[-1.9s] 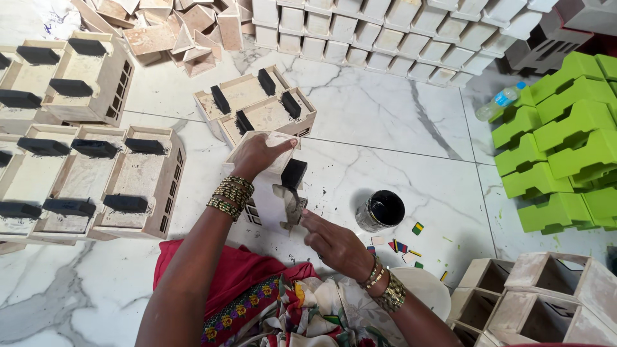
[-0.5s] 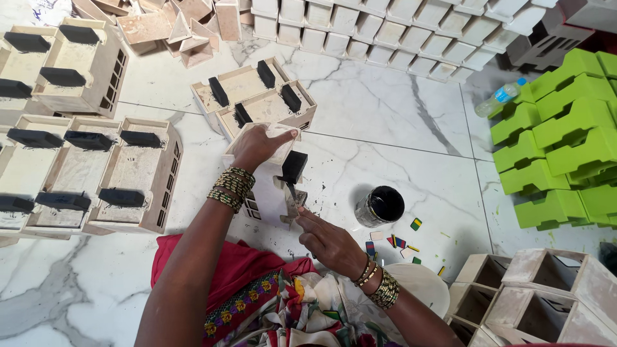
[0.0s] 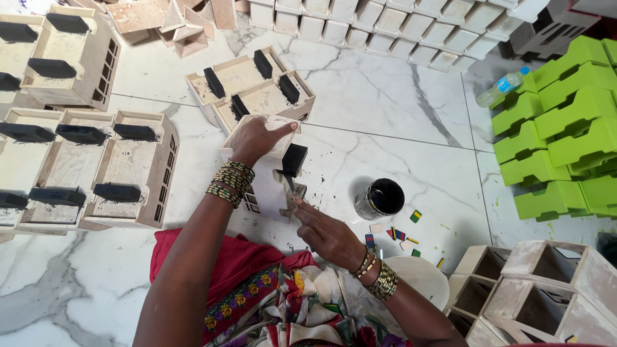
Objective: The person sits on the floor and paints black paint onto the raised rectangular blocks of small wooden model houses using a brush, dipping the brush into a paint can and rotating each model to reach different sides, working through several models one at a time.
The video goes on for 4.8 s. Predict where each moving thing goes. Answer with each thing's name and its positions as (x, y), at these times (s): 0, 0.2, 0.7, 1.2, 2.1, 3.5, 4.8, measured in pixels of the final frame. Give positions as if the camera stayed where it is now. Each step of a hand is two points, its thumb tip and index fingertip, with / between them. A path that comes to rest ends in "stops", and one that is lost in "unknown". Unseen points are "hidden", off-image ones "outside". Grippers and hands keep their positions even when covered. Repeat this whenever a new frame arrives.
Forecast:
wooden model house with black blocks: (267, 166) (268, 166) (267, 165) (266, 169) (266, 167) (282, 204) (283, 200)
paintbrush: (296, 197) (290, 195) (311, 198) (303, 197) (298, 196) (298, 202) (271, 225)
left hand: (296, 128)/(265, 130) (297, 128)/(263, 127) (297, 127)/(266, 132) (291, 126)/(261, 133) (288, 124)/(259, 134) (218, 194)/(240, 195) (239, 185)/(250, 178)
right hand: (306, 229)/(307, 232) (296, 225)/(299, 226) (320, 236)/(323, 237) (313, 236)/(315, 235) (312, 228)/(312, 229) (305, 207)/(306, 206) (290, 242)/(269, 225)

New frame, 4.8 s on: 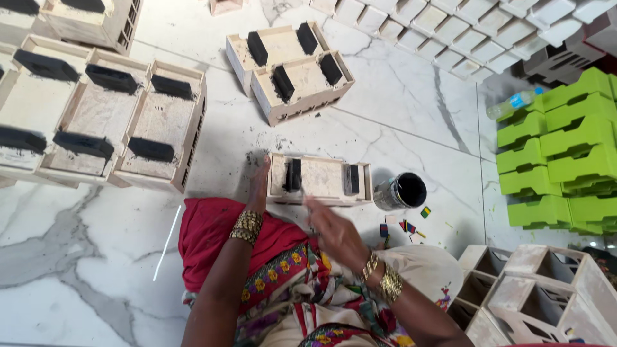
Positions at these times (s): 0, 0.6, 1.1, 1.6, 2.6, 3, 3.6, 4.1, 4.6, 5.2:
wooden model house with black blocks: (318, 180) (318, 181) (323, 181) (354, 174) (372, 176) (377, 172) (394, 159) (389, 161) (371, 165) (366, 164)
paintbrush: (308, 204) (354, 193) (320, 188) (406, 202) (371, 206) (439, 197) (407, 193) (424, 198) (423, 200) (373, 191)
left hand: (266, 160)/(275, 154) (231, 155)/(249, 152) (251, 168)/(267, 167) (306, 173)/(286, 144) (322, 182)/(308, 142) (322, 172)/(309, 134) (334, 161)/(313, 125) (331, 157)/(311, 124) (329, 155)/(312, 119) (322, 159)/(306, 125)
right hand: (323, 223)/(307, 204) (361, 200)/(360, 200) (326, 191)/(325, 194) (415, 213)/(421, 213) (381, 214)/(383, 217) (444, 207)/(446, 208) (406, 193)/(407, 191) (434, 203)/(439, 202) (435, 208)/(441, 208) (382, 199)/(387, 200)

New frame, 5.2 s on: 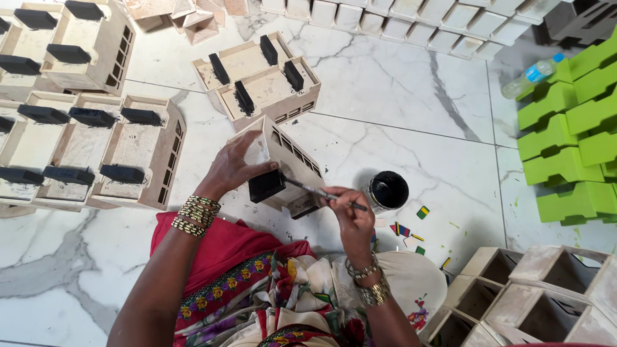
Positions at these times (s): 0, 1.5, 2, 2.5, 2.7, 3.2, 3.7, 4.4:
paintbrush: (325, 194) (323, 202) (326, 198) (318, 194) (315, 203) (305, 204) (309, 203) (291, 204)
left hand: (274, 166)/(260, 134) (268, 166)/(256, 133) (269, 165)/(257, 133) (260, 165)/(247, 135) (258, 165)/(244, 134) (249, 168)/(238, 138) (256, 170)/(247, 138) (298, 157)/(278, 123)
right hand: (336, 201)/(340, 201) (335, 209)/(339, 212) (334, 208)/(344, 210) (328, 204)/(335, 207) (325, 209)/(334, 212) (310, 209)/(319, 212) (317, 209)/(323, 215) (300, 225)/(300, 229)

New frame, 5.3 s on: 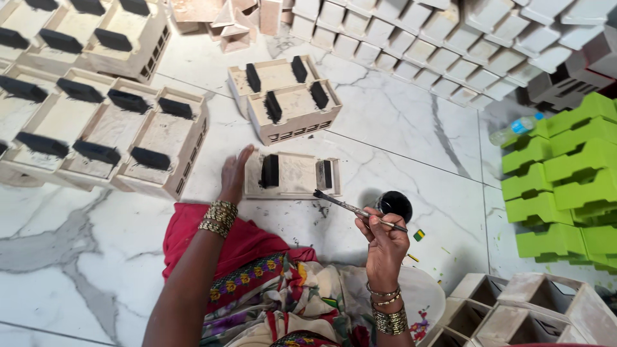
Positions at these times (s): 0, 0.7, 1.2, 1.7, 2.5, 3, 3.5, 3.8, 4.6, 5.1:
wooden model house with black blocks: (292, 175) (299, 188) (299, 187) (307, 198) stops
paintbrush: (360, 211) (293, 191) (337, 206) (354, 226) (330, 195) (312, 212) (340, 220) (346, 232) (368, 244) (354, 243)
red cloth: (222, 241) (222, 241) (222, 241) (222, 241) (222, 241) (222, 241) (222, 241) (207, 239) (212, 227) (227, 251)
left hand: (252, 161)/(254, 142) (250, 182)/(252, 171) (266, 183)/(252, 174) (270, 183)/(266, 176) (259, 181)/(263, 178) (262, 182)/(269, 182) (265, 212)/(254, 194) (260, 257)/(254, 245) (263, 224)/(261, 224) (290, 288)/(294, 274)
right hand: (375, 220)/(382, 219) (297, 195)/(296, 195) (354, 215)/(356, 211) (373, 236)/(374, 229) (327, 197)/(331, 196) (311, 214)/(308, 216) (336, 223)/(338, 225) (343, 233)/(349, 234) (366, 246)/(373, 247) (354, 246)/(361, 246)

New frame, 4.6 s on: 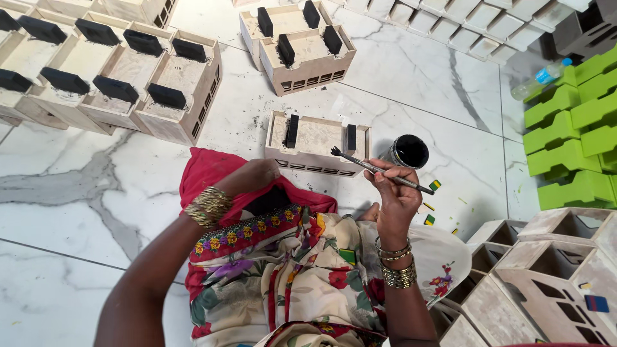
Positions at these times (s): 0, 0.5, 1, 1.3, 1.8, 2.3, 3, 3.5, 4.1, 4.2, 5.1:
paintbrush: (382, 172) (368, 173) (383, 173) (392, 171) (408, 180) (401, 181) (396, 169) (389, 163) (382, 161) (372, 158) (328, 158)
red cloth: (227, 176) (242, 195) (244, 192) (242, 192) (248, 188) (253, 210) (258, 204) (265, 215) (266, 221) (265, 222) (261, 206)
left hand: (276, 173)/(274, 174) (304, 233)/(308, 220) (318, 228)/(319, 228) (326, 199)/(320, 197) (295, 234)/(297, 209) (302, 296)/(296, 287) (325, 287)/(322, 277) (317, 206)/(320, 196) (313, 213)/(300, 203) (312, 217)/(300, 210) (273, 129)/(283, 144)
right hand: (379, 175)/(387, 174) (368, 175)/(375, 175) (382, 177)/(389, 176) (391, 171)/(399, 171) (408, 181)/(415, 181) (399, 183)/(407, 181) (396, 175)/(404, 172) (388, 166)/(394, 164) (382, 164)/(389, 161) (372, 161)/(378, 160) (329, 157)/(327, 158)

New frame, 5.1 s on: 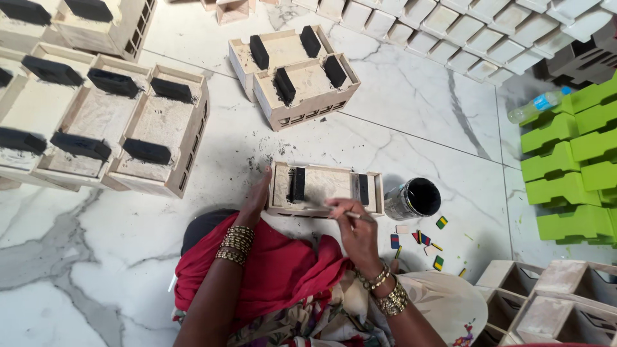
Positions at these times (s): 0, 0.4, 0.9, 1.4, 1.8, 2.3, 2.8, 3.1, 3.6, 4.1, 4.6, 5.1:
paintbrush: (335, 209) (329, 207) (330, 214) (321, 199) (324, 205) (345, 195) (351, 193) (333, 217) (305, 233) (306, 248) (342, 222) (388, 191)
left hand: (268, 167)/(277, 178) (263, 172)/(266, 172) (261, 183)/(264, 177) (256, 190)/(261, 175) (253, 171)/(266, 170) (261, 166)/(272, 176) (267, 172)/(269, 162) (272, 173)/(283, 166) (273, 177)/(287, 169) (271, 179)/(269, 165) (250, 172)/(267, 167) (253, 166)/(263, 167)
right hand: (336, 208)/(335, 210) (326, 208)/(327, 208) (328, 216)/(334, 215) (317, 196)/(320, 198) (319, 200)/(323, 200) (344, 199)/(343, 199) (355, 196)/(354, 197) (337, 226)/(333, 228) (301, 258)/(296, 250) (313, 265)/(303, 257) (341, 224)/(340, 226) (384, 192)/(385, 193)

